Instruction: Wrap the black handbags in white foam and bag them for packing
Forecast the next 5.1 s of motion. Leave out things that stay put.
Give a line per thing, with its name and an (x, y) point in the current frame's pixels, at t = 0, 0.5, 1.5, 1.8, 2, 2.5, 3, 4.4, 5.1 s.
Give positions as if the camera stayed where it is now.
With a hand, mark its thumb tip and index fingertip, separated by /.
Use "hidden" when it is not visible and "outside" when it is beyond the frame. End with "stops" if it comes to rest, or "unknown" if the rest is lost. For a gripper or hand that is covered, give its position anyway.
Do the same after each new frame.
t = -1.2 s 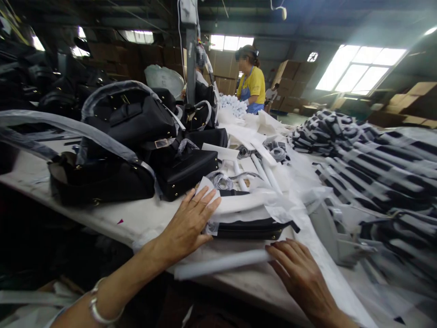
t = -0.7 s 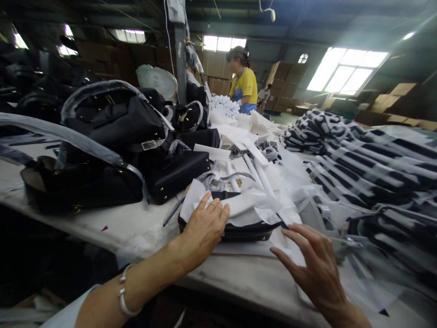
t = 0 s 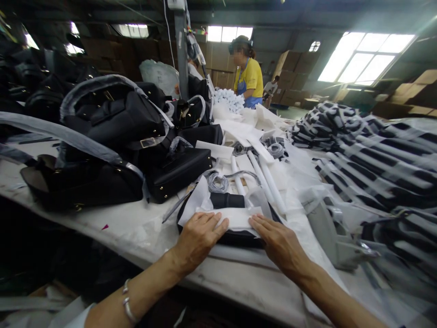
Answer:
translucent wrapping strip: hidden hidden hidden hidden hidden (262, 225) (270, 231) (266, 235) (258, 228)
left hand: (219, 229)/(227, 223) (239, 232)/(244, 221) (244, 248)/(248, 226) (238, 240)/(247, 228) (239, 241)/(247, 229) (245, 237)/(248, 224) (246, 236)/(250, 224) (247, 237)/(255, 224) (249, 237)/(259, 227)
right hand: (269, 233)/(249, 222) (264, 232)/(248, 223) (268, 251)/(267, 251) (267, 248)/(268, 254) (274, 252)/(273, 249) (265, 238)/(257, 232) (274, 240)/(265, 214) (267, 240)/(263, 239) (267, 231)/(263, 232)

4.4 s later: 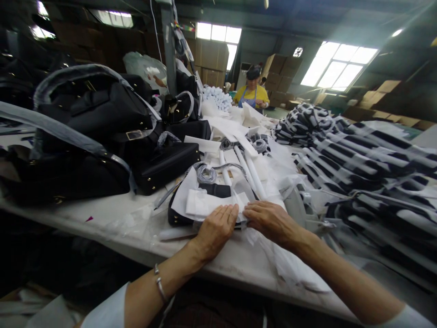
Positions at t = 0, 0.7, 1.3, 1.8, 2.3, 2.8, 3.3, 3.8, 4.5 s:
white foam pad: (216, 205) (216, 205) (217, 201) (211, 195) (212, 204) (211, 206) (211, 206) (210, 203) (208, 204)
translucent wrapping strip: (246, 217) (240, 212) (260, 234) (243, 260) (238, 263) (242, 245) (237, 217) (232, 204) (233, 208)
left hand: (230, 220)/(237, 208) (232, 220)/(241, 211) (232, 217)/(241, 209) (227, 210)/(238, 201) (226, 226)/(235, 217) (226, 232)/(236, 219) (231, 228)/(235, 224) (229, 220)/(234, 212) (232, 219)/(233, 212)
right hand: (247, 221)/(244, 220) (247, 214)/(244, 215) (267, 247)/(272, 248) (239, 265)/(246, 278) (231, 272)/(237, 288) (245, 249)/(245, 267) (246, 206)/(242, 222) (238, 217)/(235, 187) (231, 202)/(231, 204)

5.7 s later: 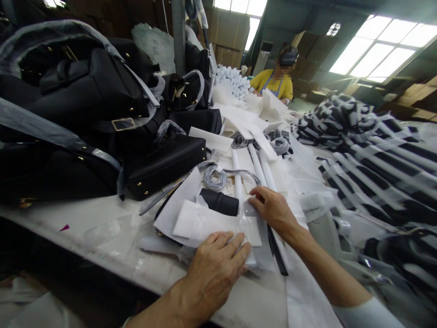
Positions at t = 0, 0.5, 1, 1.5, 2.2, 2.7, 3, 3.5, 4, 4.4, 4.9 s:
translucent wrapping strip: (247, 219) (245, 224) (246, 217) (248, 218) (248, 216) (248, 228) stops
piece of clear tape: hidden hidden hidden hidden hidden hidden hidden hidden (359, 256) (380, 283) (359, 281)
left hand: (247, 264)/(251, 246) (249, 263)/(252, 245) (247, 264)/(251, 248) (244, 259)/(251, 236) (246, 261)/(253, 242) (247, 260)/(253, 242) (246, 259)/(252, 242) (239, 249)/(252, 240) (238, 249)/(250, 240) (239, 250)/(251, 240) (247, 258)/(251, 242)
right hand: (252, 197)/(251, 195) (245, 226)/(236, 211) (248, 203)/(241, 201) (244, 201)/(246, 204) (248, 197)/(245, 196) (252, 233)/(244, 234) (248, 222)/(242, 219) (396, 252)/(387, 249) (364, 250)/(360, 256) (403, 289)/(408, 301) (359, 293)/(365, 303)

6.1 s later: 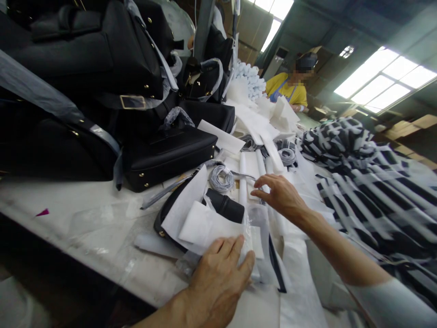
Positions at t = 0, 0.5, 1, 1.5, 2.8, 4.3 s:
black handbag with tissue wrapping: (214, 224) (216, 225) (216, 225) (218, 235) (248, 260) (247, 260)
white foam pad: (221, 232) (220, 230) (216, 229) (216, 235) (257, 266) (254, 263)
long translucent wrapping strip: (160, 246) (160, 246) (160, 246) (160, 246) (220, 312) (208, 318)
translucent wrapping strip: (249, 234) (250, 240) (265, 246) (282, 254) stops
piece of clear tape: (251, 190) (245, 221) hidden hidden hidden hidden
left hand: (253, 278)/(253, 253) (252, 277)/(255, 253) (254, 293)/(249, 265) (179, 234)/(189, 212) (222, 318)/(231, 304) (210, 286)/(223, 280)
right hand: (251, 191)/(254, 189) (241, 225)/(244, 208) (244, 248)/(232, 226) (233, 262)/(230, 233) (234, 289)/(228, 277) (237, 321)/outside

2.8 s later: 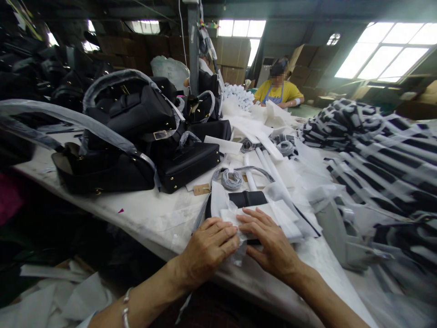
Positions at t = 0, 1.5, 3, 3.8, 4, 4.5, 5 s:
black handbag with tissue wrapping: (251, 217) (250, 216) (249, 195) (249, 215) (249, 214) (244, 211) (242, 210)
white foam pad: (258, 220) (255, 217) (234, 186) (252, 215) (251, 215) (248, 212) (245, 212)
long translucent wrapping strip: (238, 252) (228, 253) (194, 269) (222, 282) stops
left hand: (235, 245)/(242, 241) (227, 234)/(235, 230) (198, 261)/(194, 267) (215, 249)/(222, 223) (216, 230)/(227, 217) (216, 228)/(220, 209) (215, 226)/(221, 209)
right hand: (248, 243)/(240, 232) (249, 253)/(241, 260) (252, 194)/(249, 182) (240, 229)/(227, 221) (241, 232)/(228, 221) (232, 235)/(222, 233) (234, 231)/(220, 234)

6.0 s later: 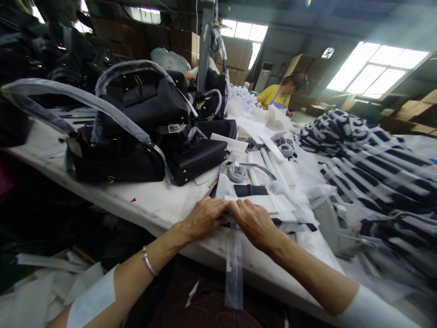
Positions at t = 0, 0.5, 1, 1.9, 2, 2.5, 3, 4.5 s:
long translucent wrapping strip: (234, 268) (234, 268) (237, 267) (241, 220) (238, 209) (233, 206) (236, 205) (235, 201)
left hand: (226, 219)/(230, 209) (227, 218)/(234, 214) (229, 220)/(236, 218) (228, 219)/(236, 217) (230, 221)/(234, 218) (232, 211)/(237, 210) (242, 221)/(243, 211) (245, 222)/(247, 213)
right hand: (238, 211)/(233, 212) (245, 224)/(237, 217) (240, 262)/(228, 259) (245, 214)/(232, 214) (238, 205)/(233, 209) (233, 204)/(239, 205) (244, 188)/(244, 181) (368, 247)/(377, 261)

